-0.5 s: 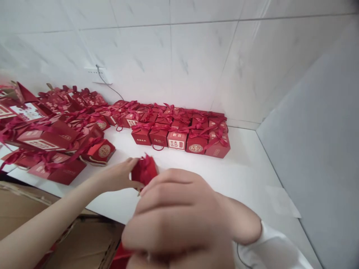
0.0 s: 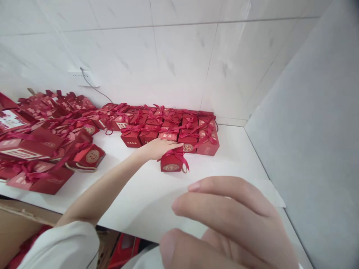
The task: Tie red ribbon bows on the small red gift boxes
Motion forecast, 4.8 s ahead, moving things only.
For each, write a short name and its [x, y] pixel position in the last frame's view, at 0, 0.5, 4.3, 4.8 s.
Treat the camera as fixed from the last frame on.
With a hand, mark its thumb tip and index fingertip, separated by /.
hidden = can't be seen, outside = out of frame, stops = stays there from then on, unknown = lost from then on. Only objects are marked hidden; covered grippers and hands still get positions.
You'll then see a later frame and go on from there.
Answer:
red gift box with white label and bow: hidden hidden [72, 157] [89, 152]
red gift box with gold medallion and cord handles: [87, 157] [76, 159] [119, 134] [119, 134]

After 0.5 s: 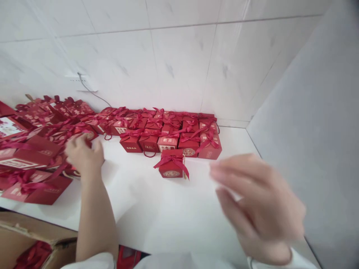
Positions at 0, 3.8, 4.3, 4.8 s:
red gift box with white label and bow: hidden [70, 164] [87, 158] [101, 153]
red gift box with gold medallion and cord handles: [74, 166] [118, 140] stops
left hand: [103, 140]/[90, 136] [88, 140]/[80, 135] unknown

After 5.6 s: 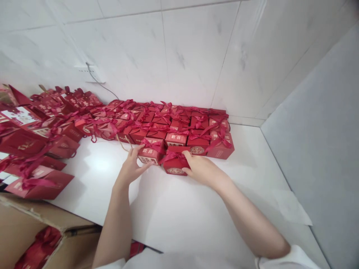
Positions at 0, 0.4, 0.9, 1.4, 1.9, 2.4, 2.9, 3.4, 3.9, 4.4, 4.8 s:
red gift box with gold medallion and cord handles: [176, 161] [171, 156] [171, 155] [190, 168] [195, 169] [197, 167] [197, 168] [195, 171] [195, 171] [193, 173] [192, 173]
red gift box with white label and bow: [151, 152] [149, 150] [151, 148] [142, 147] [134, 147] stops
left hand: [152, 162]/[144, 145] [155, 157]/[140, 139] [155, 156]/[155, 142] [151, 153]/[149, 143] [143, 154]/[135, 140] [183, 162]/[182, 155] [186, 170]/[182, 175] [186, 173]/[187, 171] [193, 168]/[193, 167] [185, 167]/[186, 164] [187, 169]/[184, 172]
right hand: [186, 168]/[183, 157] [179, 165]/[178, 152] [169, 165]/[175, 141] [190, 177]/[194, 147] [198, 175]/[197, 151] [216, 161]/[214, 164] [210, 177]/[209, 171] [201, 186]/[192, 180] [195, 197]/[187, 191] [207, 155]/[203, 161] [203, 175]/[204, 176]

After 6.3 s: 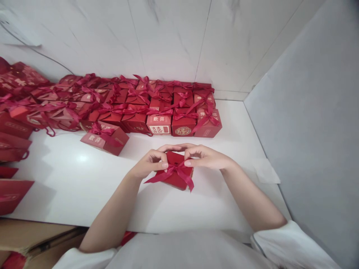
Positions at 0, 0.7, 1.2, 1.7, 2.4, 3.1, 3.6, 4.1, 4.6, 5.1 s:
red gift box with gold medallion and cord handles: [176, 170] [174, 168] [173, 168] [173, 167] [177, 170] [177, 170] [176, 170] [175, 170] [172, 165] [173, 149]
left hand: [171, 165]/[163, 172] [172, 159]/[158, 165] [169, 160]/[158, 165] [173, 158]/[158, 163] [178, 169]/[173, 160] [175, 167]/[174, 166] [172, 159]/[173, 153] [167, 157]/[155, 166] [142, 139]/[150, 140] [155, 160]/[164, 130]
right hand: [184, 164]/[187, 168] [183, 163]/[190, 167] [183, 164]/[192, 169] [181, 160]/[187, 168] [180, 149]/[180, 161] [180, 157]/[189, 164] [183, 150]/[180, 153] [186, 161]/[197, 166] [181, 176]/[183, 139] [176, 162]/[186, 126]

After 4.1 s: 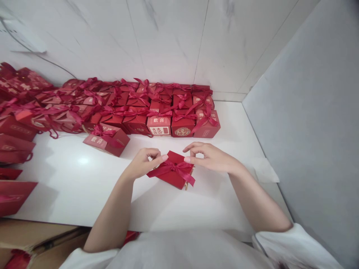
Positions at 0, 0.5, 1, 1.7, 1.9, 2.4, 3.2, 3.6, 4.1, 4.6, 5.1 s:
red gift box with gold medallion and cord handles: [174, 170] [172, 164] [173, 149] [175, 150] [176, 150] [173, 152] [176, 151] [172, 150] stops
left hand: [167, 157]/[155, 166] [143, 140]/[151, 141] [155, 160]/[164, 131] [168, 168]/[166, 138] [169, 166]/[166, 138] [171, 169]/[164, 139] [173, 168]/[163, 131] [169, 166]/[159, 130] [167, 152]/[170, 138] [167, 153]/[169, 137] [163, 153]/[166, 138]
right hand: [186, 160]/[196, 166] [181, 175]/[183, 140] [176, 162]/[185, 127] [177, 163]/[186, 132] [178, 163]/[187, 132] [177, 169]/[185, 135] [176, 165]/[187, 131] [180, 162]/[185, 133] [171, 166]/[169, 152] [171, 163]/[171, 151] [183, 158]/[188, 130]

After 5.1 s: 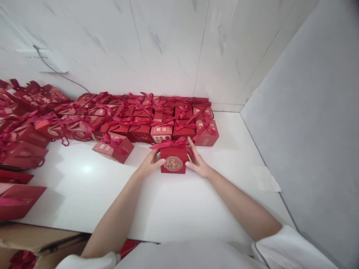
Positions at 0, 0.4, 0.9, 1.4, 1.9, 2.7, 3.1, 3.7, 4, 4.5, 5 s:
red gift box with gold medallion and cord handles: [174, 158] [172, 156] [173, 156] [173, 156] [174, 157] [179, 152] [178, 150] [181, 151] [179, 155] [174, 152] [175, 154]
left hand: [166, 160]/[168, 146] [161, 153]/[168, 147] [163, 154]/[168, 147] [163, 154]/[167, 146] [165, 155]/[166, 145] [177, 173]/[159, 141] [165, 164]/[171, 145] [167, 156]/[173, 146] [169, 160]/[170, 144] [164, 154]/[169, 144] [166, 156]/[174, 148]
right hand: [185, 165]/[189, 138] [181, 164]/[188, 139] [182, 163]/[186, 139] [182, 161]/[183, 140] [183, 163]/[188, 138] [193, 172]/[197, 142] [189, 173]/[193, 145] [184, 164]/[190, 148] [179, 168]/[173, 163] [183, 168]/[190, 142] [183, 171]/[189, 142]

